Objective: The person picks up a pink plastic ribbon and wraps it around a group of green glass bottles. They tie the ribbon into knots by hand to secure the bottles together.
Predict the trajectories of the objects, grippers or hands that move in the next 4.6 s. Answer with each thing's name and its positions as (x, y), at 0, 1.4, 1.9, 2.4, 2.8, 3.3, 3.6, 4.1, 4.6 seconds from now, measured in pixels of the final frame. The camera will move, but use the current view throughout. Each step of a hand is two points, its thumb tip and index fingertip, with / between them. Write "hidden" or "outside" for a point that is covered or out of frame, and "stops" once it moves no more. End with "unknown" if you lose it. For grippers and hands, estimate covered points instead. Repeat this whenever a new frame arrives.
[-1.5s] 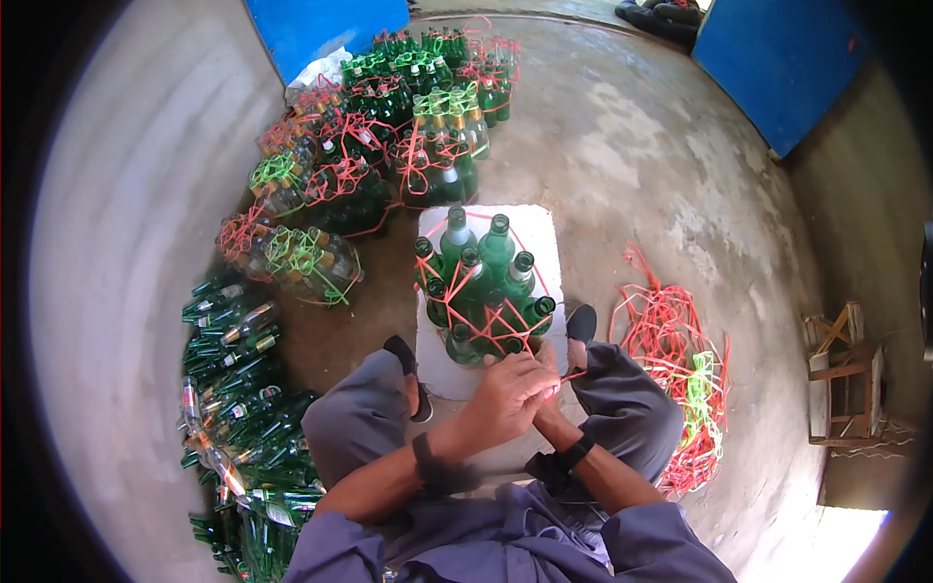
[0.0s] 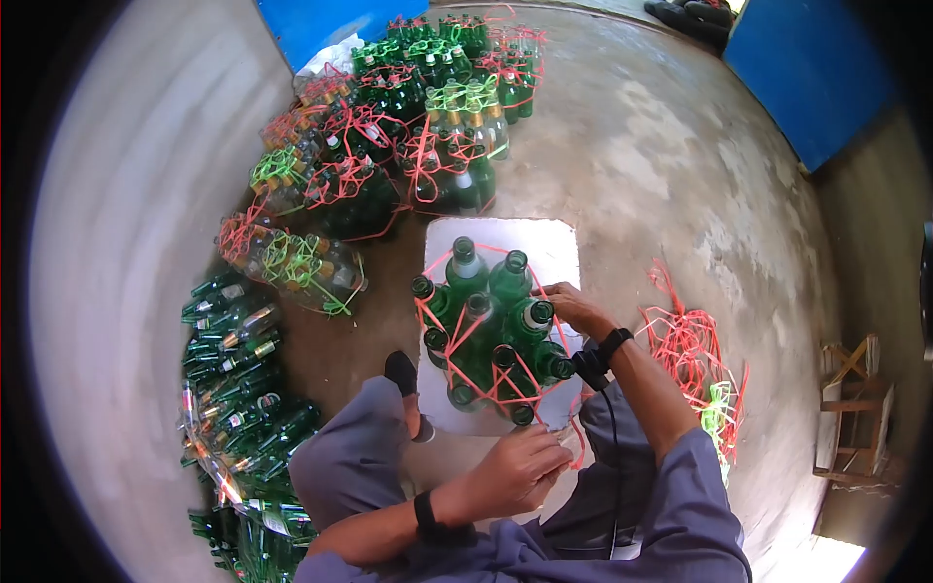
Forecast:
bundle of green glass bottles: (490, 329) (507, 324) (486, 347) (484, 358) (493, 359) stops
pink plastic ribbon: (513, 396) (492, 394) (480, 407) (494, 414) (485, 410) (497, 410) (491, 409) (490, 408) (506, 383)
left hand: (559, 468)/(566, 460) (504, 446)/(507, 441) (495, 460)/(497, 459) (506, 481)/(516, 474) (493, 492)/(515, 484) (463, 393)/(496, 352) stops
right hand: (533, 310)/(523, 298) (570, 323)/(574, 330) (562, 363)/(558, 361) (514, 424)/(501, 426) (509, 415)/(497, 417) (503, 426)/(497, 431) (498, 434)/(490, 436) (515, 415)/(516, 417) (533, 381)/(545, 381)

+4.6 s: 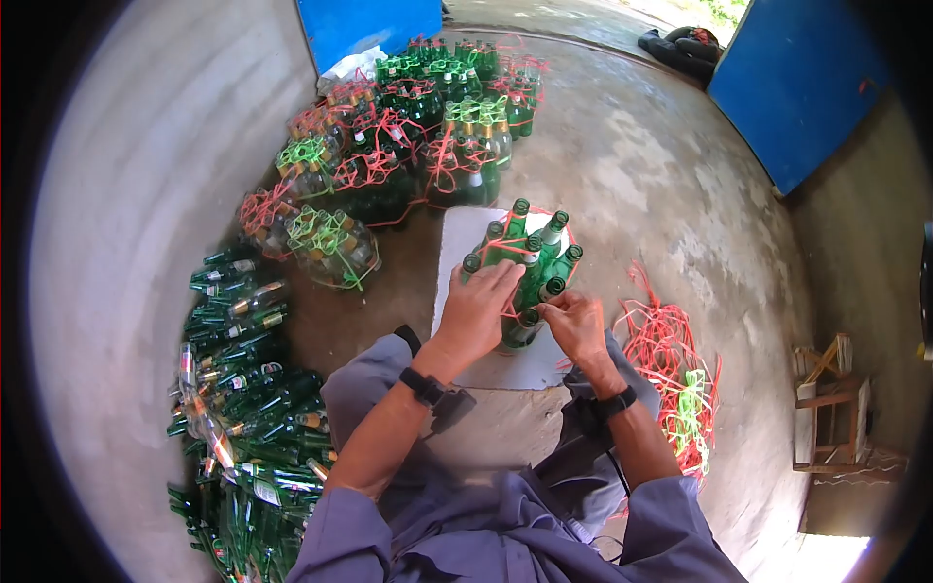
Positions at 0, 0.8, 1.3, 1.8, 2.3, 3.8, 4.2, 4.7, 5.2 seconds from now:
bundle of green glass bottles: (520, 274) (542, 271) (543, 266) (553, 266) (541, 269) (545, 270) (538, 270) (526, 268) (531, 264)
pink plastic ribbon: (522, 309) (533, 311) (545, 305) (546, 305) (534, 298) (545, 309) (561, 299) (541, 293) (549, 295)
left hand: (492, 304)/(519, 266) (510, 310)/(542, 278) (526, 321)/(566, 283) (530, 305)/(567, 280) (504, 270)/(515, 265) (542, 326)/(554, 285) (543, 327)/(554, 279) (540, 326)/(550, 283) (540, 324)/(546, 285)
right hand: (544, 305)/(552, 308) (534, 311)/(533, 323) (528, 310)/(527, 320) (532, 308)/(535, 325) (548, 309)/(548, 308) (564, 319)/(564, 336) (585, 307)/(596, 312) (543, 275)/(547, 271) (580, 275)/(588, 286)

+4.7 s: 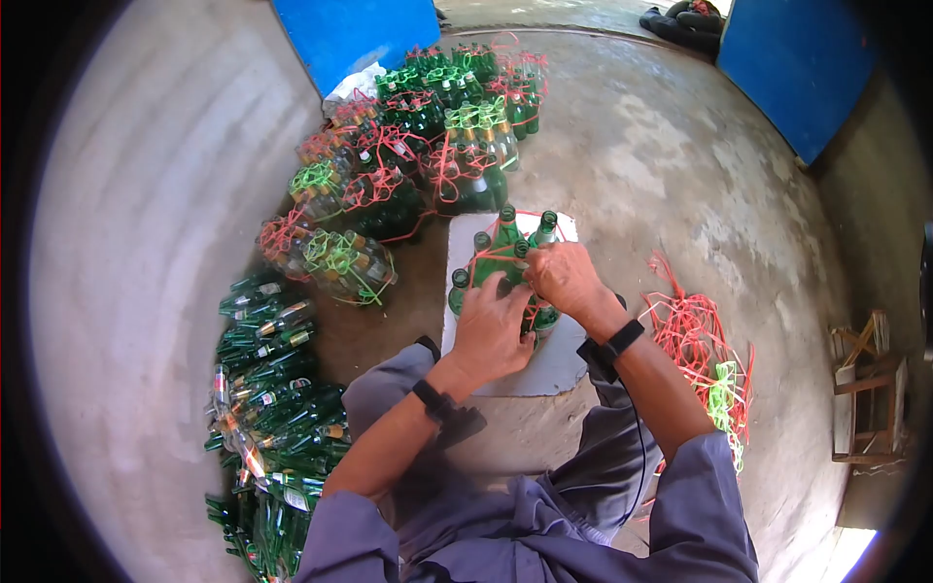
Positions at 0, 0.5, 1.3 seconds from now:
pink plastic ribbon: (531, 300) (541, 301) (555, 285)
left hand: (528, 336)/(533, 290) (527, 334)/(529, 293) (538, 304)/(524, 302)
right hand: (531, 282)/(535, 276) (572, 277)/(583, 289) (557, 285)/(558, 292)

